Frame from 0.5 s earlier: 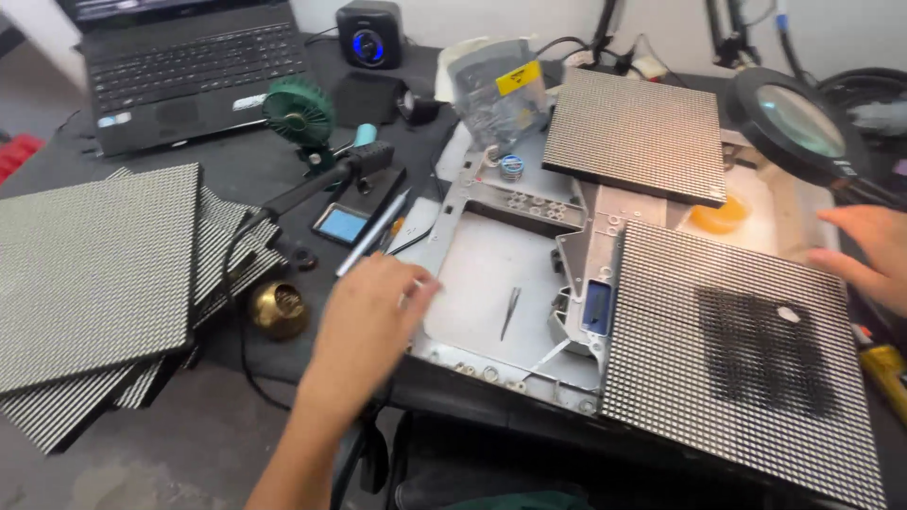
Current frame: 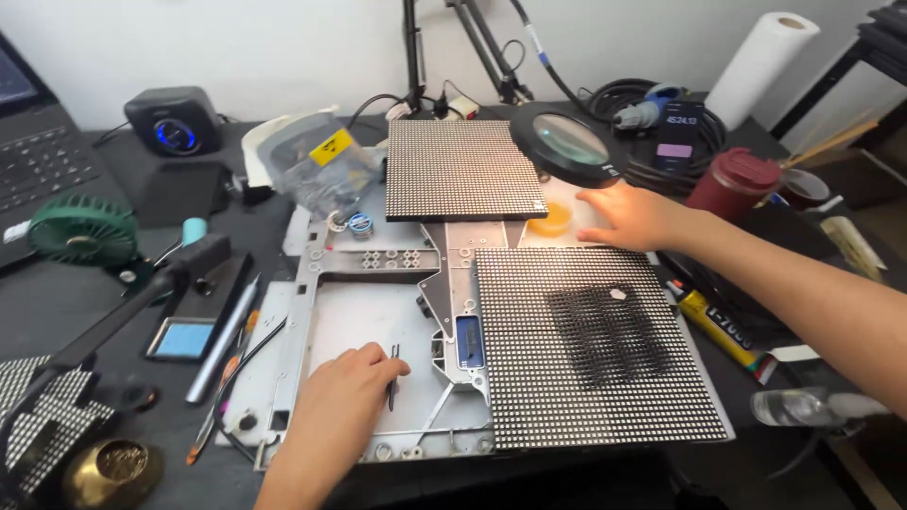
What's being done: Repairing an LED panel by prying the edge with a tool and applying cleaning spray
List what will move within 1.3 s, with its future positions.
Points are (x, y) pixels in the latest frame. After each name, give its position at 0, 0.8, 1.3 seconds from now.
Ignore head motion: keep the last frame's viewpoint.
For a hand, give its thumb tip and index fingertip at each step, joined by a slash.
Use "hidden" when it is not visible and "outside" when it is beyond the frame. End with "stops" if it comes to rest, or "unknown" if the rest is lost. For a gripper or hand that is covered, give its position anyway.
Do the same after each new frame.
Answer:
right hand: (581, 238)/(578, 196) (724, 298)/(716, 259) (776, 458)/(774, 452)

